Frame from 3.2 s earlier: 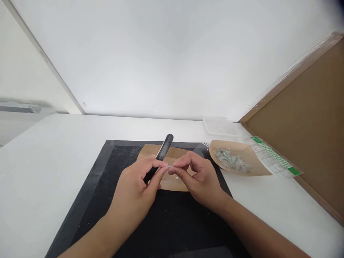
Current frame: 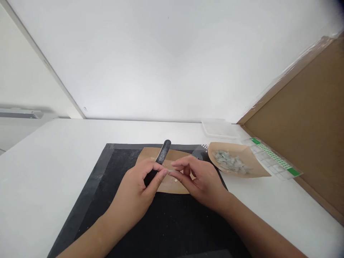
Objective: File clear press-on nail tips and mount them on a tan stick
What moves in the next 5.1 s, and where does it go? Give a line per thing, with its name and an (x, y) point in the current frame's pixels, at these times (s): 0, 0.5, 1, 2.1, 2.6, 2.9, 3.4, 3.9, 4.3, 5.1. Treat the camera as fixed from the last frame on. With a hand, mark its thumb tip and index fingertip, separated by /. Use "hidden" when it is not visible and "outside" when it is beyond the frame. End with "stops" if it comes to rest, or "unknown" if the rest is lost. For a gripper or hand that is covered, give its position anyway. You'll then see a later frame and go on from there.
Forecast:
black nail file: (159, 161) (161, 162) (162, 161) (166, 170) (164, 167) (162, 168) (163, 170) (162, 170) (164, 168) (162, 165)
clear press-on nail tip: (169, 171) (172, 174) (172, 171) (173, 167) (171, 160) (169, 162) (171, 160) (167, 167) (171, 157) (183, 147)
left hand: (166, 169)/(166, 176) (169, 173)/(171, 178) (166, 172)/(175, 172) (168, 176)/(176, 167) (164, 174)/(174, 175) (163, 174)/(169, 190) (164, 175)/(169, 189) (165, 175)/(170, 185) (163, 174)/(165, 193) (162, 171)/(170, 170)
right hand: (172, 172)/(173, 166) (175, 177)/(175, 177) (176, 176)/(175, 174) (176, 167)/(176, 172) (173, 163)/(175, 171) (172, 162)/(176, 171) (173, 162)/(177, 171) (171, 164)/(175, 173) (171, 162)/(175, 172) (181, 146)/(185, 154)

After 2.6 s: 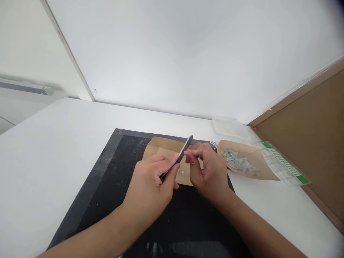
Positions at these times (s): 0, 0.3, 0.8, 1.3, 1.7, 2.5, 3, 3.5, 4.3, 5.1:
black nail file: (177, 158) (175, 159) (177, 161) (176, 161) (178, 159) (177, 156) (177, 157) (170, 151) (177, 158) (175, 155)
clear press-on nail tip: (185, 153) (183, 154) (185, 152) (181, 158) (186, 149) (199, 141) (200, 144) (193, 155) (186, 158) (182, 162)
left hand: (178, 165)/(187, 167) (178, 165)/(182, 181) (179, 166)/(182, 181) (179, 166)/(183, 176) (177, 165)/(178, 183) (176, 162)/(184, 162) (176, 163)/(184, 155) (172, 159)/(178, 146) (178, 163)/(180, 146) (176, 163)/(182, 153)
right hand: (187, 155)/(188, 164) (187, 154)/(189, 164) (188, 154)/(191, 164) (186, 156)/(189, 165) (186, 154)/(189, 165) (199, 139)/(200, 148) (203, 142)/(203, 151) (192, 160)/(195, 159) (190, 165)/(189, 167) (186, 166)/(188, 168)

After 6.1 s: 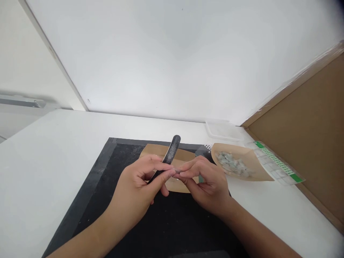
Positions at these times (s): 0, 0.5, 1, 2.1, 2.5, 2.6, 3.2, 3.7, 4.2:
black nail file: (167, 160) (171, 163) (170, 163) (164, 155) (159, 155) (160, 155) (168, 164) (169, 166) (170, 167)
clear press-on nail tip: (176, 174) (178, 175) (174, 172) (179, 166) (180, 158) (179, 160) (175, 164) stops
left hand: (173, 171)/(175, 171) (174, 176)/(177, 181) (168, 173)/(175, 178) (164, 164)/(169, 172) (158, 164)/(173, 160) (158, 163)/(173, 156) (166, 171)/(174, 161) (169, 171)/(177, 164) (169, 173)/(178, 167)
right hand: (178, 172)/(183, 179) (181, 172)/(185, 179) (176, 174)/(178, 172) (182, 166)/(183, 169) (180, 162)/(182, 165) (179, 163)/(182, 166) (175, 168)/(179, 170) (176, 168)/(177, 170) (180, 169)/(177, 166)

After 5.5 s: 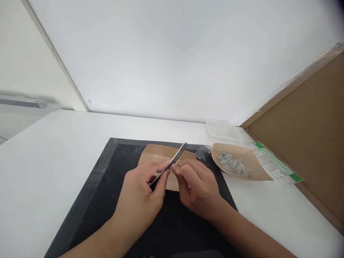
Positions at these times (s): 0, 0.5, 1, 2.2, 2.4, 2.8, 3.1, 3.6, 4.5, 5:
black nail file: (169, 166) (168, 165) (169, 165) (168, 165) (169, 165) (167, 167) (169, 165) (167, 162) (164, 161) (164, 160)
clear press-on nail tip: (171, 167) (175, 162) (178, 158) (178, 154) (179, 156) (173, 165) (176, 163) (183, 158) hidden hidden
left hand: (168, 171)/(174, 164) (168, 172)/(174, 164) (169, 172)/(174, 165) (169, 171)/(171, 162) (170, 172)/(172, 162) (169, 171)/(171, 162) (170, 171)/(172, 162) (168, 167)/(167, 160) (168, 165)/(165, 159) (167, 166)/(163, 158)
right hand: (179, 168)/(177, 177) (181, 163)/(184, 175) (183, 160)/(185, 169) (182, 159)/(186, 170) (183, 159)/(186, 169) (181, 162)/(183, 171) (181, 163)/(184, 171) (185, 162)/(186, 163) (214, 164)/(213, 157) (209, 177)/(205, 170)

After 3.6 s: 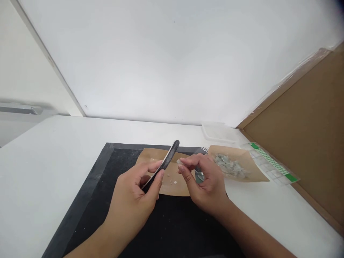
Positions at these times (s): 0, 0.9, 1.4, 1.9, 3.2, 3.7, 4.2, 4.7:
left hand: (164, 172)/(163, 164) (163, 170)/(161, 163) (163, 170)/(159, 163) (164, 170)/(160, 162) (164, 170)/(158, 162) stops
right hand: (181, 166)/(182, 166) (210, 167)/(210, 160) (205, 180)/(201, 174) (213, 157)/(218, 162) (236, 147)/(233, 154) (228, 155)/(223, 157) (229, 158)/(224, 158) unknown

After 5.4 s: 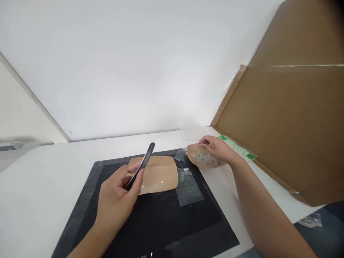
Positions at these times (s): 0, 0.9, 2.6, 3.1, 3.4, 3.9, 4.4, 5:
black nail file: (141, 166) (144, 165) hidden (154, 179) (145, 167) (155, 171) stops
clear press-on nail tip: hidden hidden hidden (187, 148) (185, 147) (160, 171) (160, 170) (153, 177)
shallow tan paper tray: (153, 175) (153, 175) hidden (152, 192) stops
right hand: (201, 144)/(201, 146) (196, 147)/(197, 148) (191, 149)/(188, 151) (189, 148)/(189, 151) (187, 147)/(189, 150) (163, 172)/(165, 176) (165, 167)/(167, 175) (158, 170)/(165, 180)

